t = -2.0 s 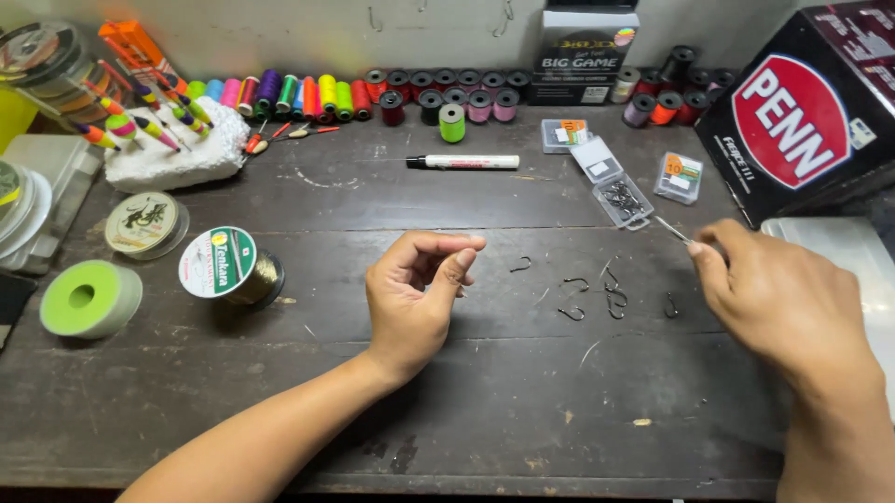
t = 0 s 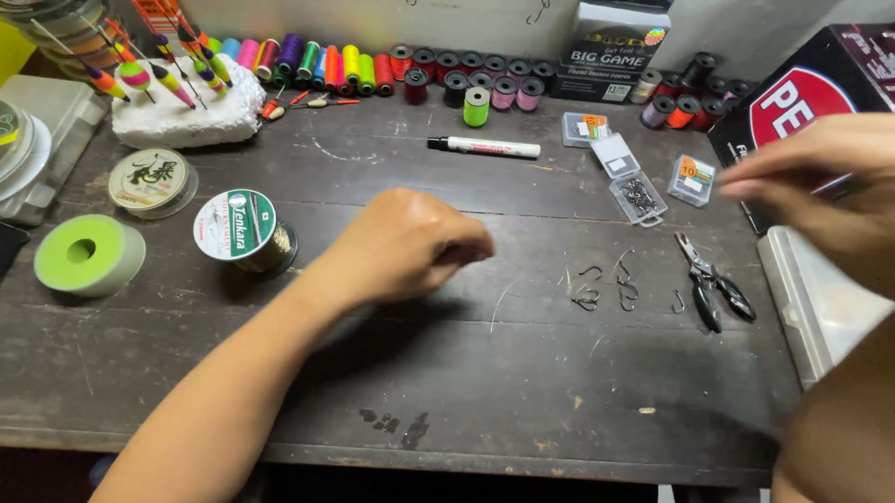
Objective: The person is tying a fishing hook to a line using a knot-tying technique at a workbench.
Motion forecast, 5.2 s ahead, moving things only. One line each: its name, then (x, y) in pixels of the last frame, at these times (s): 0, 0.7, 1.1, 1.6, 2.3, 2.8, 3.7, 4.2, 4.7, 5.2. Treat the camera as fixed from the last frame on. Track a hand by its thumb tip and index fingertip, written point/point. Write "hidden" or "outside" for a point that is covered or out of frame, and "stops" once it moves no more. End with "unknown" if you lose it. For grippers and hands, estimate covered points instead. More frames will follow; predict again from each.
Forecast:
black fishing hook: hidden hidden hidden hidden hidden hidden hidden (600, 195) (562, 215) (548, 219)
thin clear fishing line: hidden hidden (521, 274) (531, 292) (535, 291) (537, 290) (537, 292) (538, 291) (533, 290) hidden
left hand: (473, 255)/(482, 256) (482, 222)/(469, 206) (523, 286)/(529, 249) (511, 288)/(513, 283) (516, 288)/(516, 283) (516, 289)/(516, 284) (518, 290)/(516, 286) (519, 289)/(518, 284) (517, 286)/(517, 280) (514, 277)/(513, 273)
right hand: (731, 188)/(728, 179) (551, 252)/(554, 249) (523, 269)/(529, 265) (648, 175)/(646, 172) (651, 200)/(651, 193) (648, 197)/(651, 196) (655, 180)/(655, 190) (614, 187)/(606, 197) (577, 206)/(567, 216) (563, 217)/(558, 219)

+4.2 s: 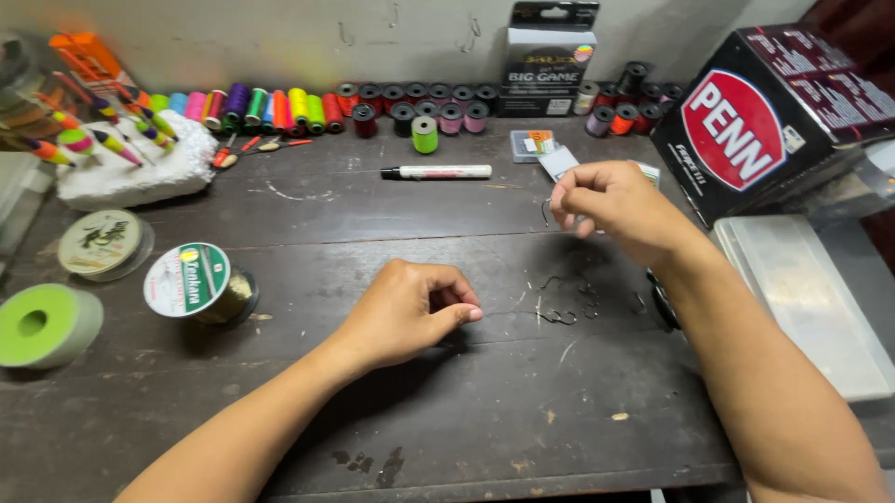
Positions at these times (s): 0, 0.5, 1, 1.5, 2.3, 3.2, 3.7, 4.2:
black fishing hook: (545, 211) (509, 235) (492, 242) (486, 259) (492, 226) (461, 245) (458, 244) (444, 243)
left hand: (473, 313)/(472, 308) (471, 310)/(471, 304) (467, 302)/(467, 298) (469, 292)/(471, 288) (471, 283)/(469, 265) (458, 251)/(459, 249) (457, 256)/(456, 258) (440, 241)/(440, 246)
right hand: (557, 202)/(551, 212) (520, 226)/(514, 235) (504, 238)/(503, 241) (504, 267)/(503, 274) (504, 230)/(502, 227) (492, 260)/(489, 257) (517, 229)/(521, 229) (500, 241)/(512, 213)

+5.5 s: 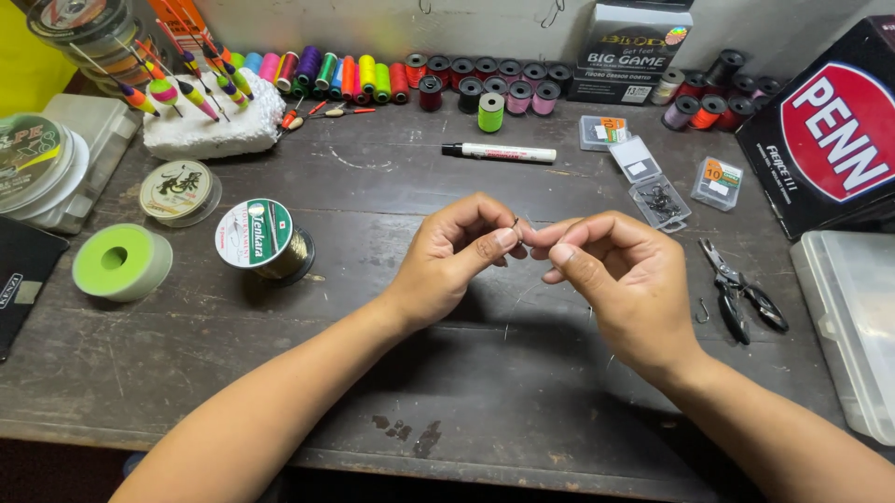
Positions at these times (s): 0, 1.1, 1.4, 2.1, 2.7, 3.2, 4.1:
black fishing hook: (516, 229) (528, 242) (521, 237) (525, 240) (511, 191) (511, 191) hidden
left hand: (514, 234)/(511, 242) (511, 240)/(519, 246) (507, 229)/(513, 234) (530, 250)/(534, 235) (525, 233)/(528, 223) (489, 197)/(490, 191) (507, 183)/(501, 181)
right hand: (556, 246)/(556, 255) (536, 262)/(538, 255) (534, 254)/(536, 266) (532, 246)/(525, 260) (541, 224)/(536, 234) (604, 179)/(598, 190) (596, 184)/(592, 195)

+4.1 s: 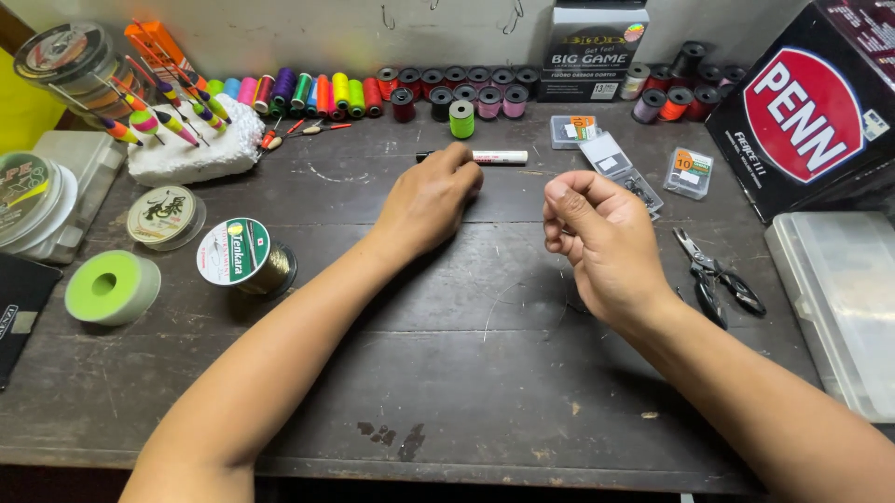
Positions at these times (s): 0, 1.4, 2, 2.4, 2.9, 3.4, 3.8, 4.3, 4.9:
black fishing hook: hidden (465, 216) (463, 219) (466, 234) (470, 234) (474, 234) (475, 240) (456, 230) (473, 246)
thin clear fishing line: hidden (492, 236) (489, 241) (488, 241) (486, 240) (489, 238) (462, 239) (455, 234) (468, 248)
left hand: (476, 187)/(470, 186) (477, 224)/(476, 221) (474, 223)/(476, 222) (482, 230)/(482, 231) (469, 223)/(476, 239) (494, 242)/(491, 223) (489, 246)/(489, 233) (482, 236)/(476, 237) (501, 256)/(494, 257)
right hand: (551, 182)/(549, 193) (504, 230)/(507, 234) (495, 246)/(501, 253) (499, 243)/(502, 246) (493, 250)/(494, 244) (497, 237)/(493, 240) (490, 241)/(484, 252) (491, 237)/(483, 240) (489, 251)/(481, 231)

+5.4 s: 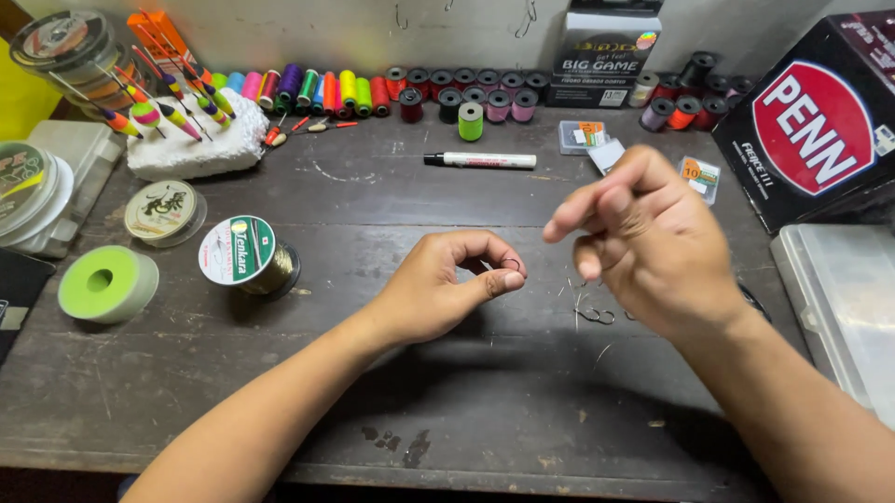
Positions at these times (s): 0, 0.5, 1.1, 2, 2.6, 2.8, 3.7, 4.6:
black fishing hook: (515, 267) hidden hidden (522, 260) (510, 251) (508, 249) (501, 229) (506, 235)
thin clear fishing line: (488, 265) (494, 272) (500, 280) (529, 253) hidden hidden (506, 249) (502, 257)
left hand: (520, 276)/(518, 277) (515, 296)/(504, 302) (517, 302)/(519, 298) (510, 267)/(508, 278) (500, 256)/(499, 268) (499, 254)/(497, 266) (496, 239)/(498, 247) (501, 245)/(501, 252)
right hand: (609, 197)/(608, 202) (529, 287)/(510, 276) (531, 261)/(519, 280) (532, 246)/(535, 240) (598, 196)/(605, 195) (585, 211)/(593, 202) (511, 250)/(541, 254) (504, 253)/(536, 265)

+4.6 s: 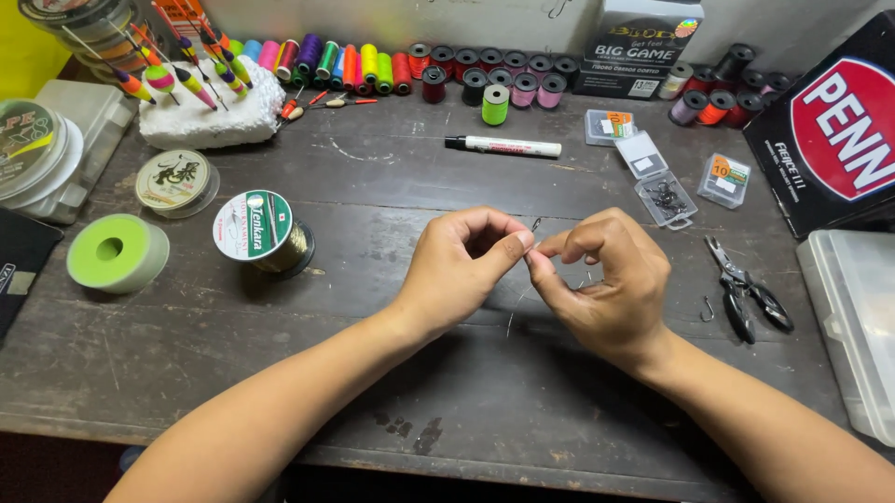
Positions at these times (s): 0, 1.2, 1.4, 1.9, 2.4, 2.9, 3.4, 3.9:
black fishing hook: (536, 226) (543, 238) (540, 250) (536, 255) (542, 249) (540, 249) (541, 235) (544, 236)
thin clear fishing line: (531, 249) hidden hidden (528, 259) (537, 250) (546, 241) (554, 232) (555, 232)
left hand: (530, 236)/(529, 244) (534, 247)/(531, 259) (535, 253)/(532, 261) (552, 279)/(542, 244) (540, 254)/(535, 258) (536, 250)/(532, 258) (524, 238)/(518, 249) (528, 240)/(524, 250)
right hand: (535, 244)/(569, 259) (542, 245)/(543, 222) (542, 246)/(544, 241) (545, 244)/(550, 249) (551, 234)/(552, 245) (552, 235)/(554, 245) (560, 232)/(564, 233) (591, 225)/(596, 229)

